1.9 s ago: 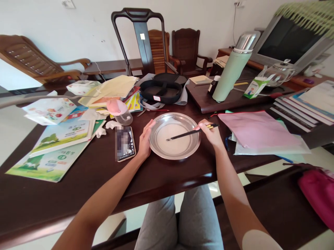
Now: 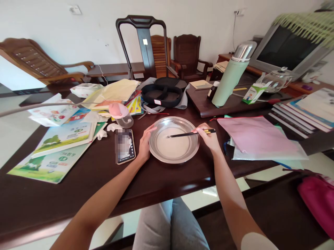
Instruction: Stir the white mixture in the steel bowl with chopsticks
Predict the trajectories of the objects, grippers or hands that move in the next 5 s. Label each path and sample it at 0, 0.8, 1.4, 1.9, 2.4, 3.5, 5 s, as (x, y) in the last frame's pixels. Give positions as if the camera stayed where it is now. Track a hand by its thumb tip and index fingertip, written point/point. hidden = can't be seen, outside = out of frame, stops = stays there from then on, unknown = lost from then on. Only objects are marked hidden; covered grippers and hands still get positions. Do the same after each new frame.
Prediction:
pair of black chopsticks with gold ends: (192, 133) (191, 137) (194, 133) (198, 132) (200, 133) (192, 136) (199, 133)
right hand: (197, 128)/(194, 133) (197, 129)/(195, 136) (199, 126)/(196, 132) (203, 123)/(200, 132) (205, 123)/(201, 132) (198, 128)/(195, 135) (205, 123)/(202, 132)

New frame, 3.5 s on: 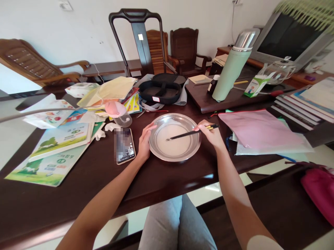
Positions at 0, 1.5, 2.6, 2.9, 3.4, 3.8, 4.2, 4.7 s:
pair of black chopsticks with gold ends: (193, 133) (200, 130) (196, 135) (204, 131) stops
right hand: (199, 125)/(196, 131) (206, 119)/(203, 129) (201, 123)/(199, 133) (209, 118)/(206, 129) stops

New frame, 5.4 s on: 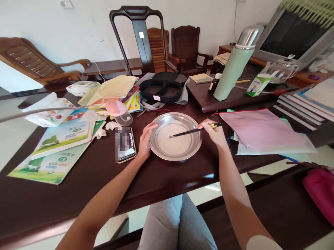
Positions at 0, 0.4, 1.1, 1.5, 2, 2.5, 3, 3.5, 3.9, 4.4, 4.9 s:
pair of black chopsticks with gold ends: (196, 131) (195, 131) (204, 131) (205, 130) (204, 131) (201, 133) (197, 134) (195, 134) (196, 134) (195, 134) (195, 132)
right hand: (202, 123)/(199, 130) (202, 122)/(200, 130) (210, 117)/(206, 129) (210, 117)/(206, 129) (209, 117)/(206, 129) (205, 119)/(203, 131) (202, 123)/(200, 132) (200, 124)/(199, 132) (202, 123)/(200, 132) (200, 124)/(198, 132) (200, 123)/(198, 131)

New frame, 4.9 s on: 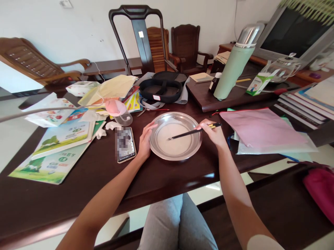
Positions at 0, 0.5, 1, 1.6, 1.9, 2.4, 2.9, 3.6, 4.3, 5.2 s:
pair of black chopsticks with gold ends: (195, 131) (198, 129) (204, 128) (199, 133) (205, 130) (200, 133) (195, 134) (205, 130) (200, 128) (204, 128)
right hand: (200, 123)/(198, 130) (203, 121)/(200, 128) (209, 116)/(206, 128) (204, 120)/(202, 131) (209, 117)/(206, 129) (205, 119)/(203, 130) (201, 123)/(199, 131) (210, 117)/(207, 129) (205, 118)/(203, 127) (209, 116)/(206, 127)

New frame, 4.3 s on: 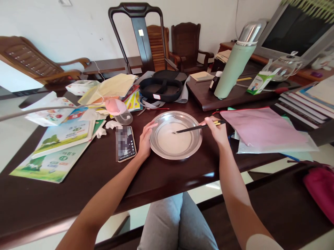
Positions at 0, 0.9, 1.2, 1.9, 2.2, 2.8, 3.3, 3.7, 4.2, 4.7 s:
pair of black chopsticks with gold ends: (200, 127) (204, 127) (196, 129) (199, 132) (206, 129) (195, 131) (194, 131) (194, 132) (195, 129) (198, 128)
right hand: (205, 117)/(203, 127) (209, 115)/(206, 126) (202, 121)/(199, 128) (204, 119)/(202, 129) (210, 115)/(207, 127) (201, 122)/(199, 130) (200, 122)/(198, 129) (199, 123)/(197, 130) (200, 122)/(198, 129) (203, 119)/(201, 127)

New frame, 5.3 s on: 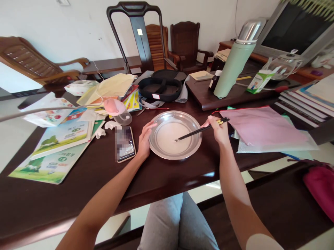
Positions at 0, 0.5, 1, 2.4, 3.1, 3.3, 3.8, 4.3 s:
pair of black chopsticks with gold ends: (203, 129) (197, 131) (194, 133) (194, 131) (204, 128) (195, 132) (193, 131) (196, 128)
right hand: (207, 116)/(205, 128) (202, 119)/(200, 129) (199, 122)/(197, 130) (201, 121)/(198, 129) (209, 114)/(205, 126) (200, 121)/(198, 129) (200, 122)/(197, 129) (202, 119)/(199, 127)

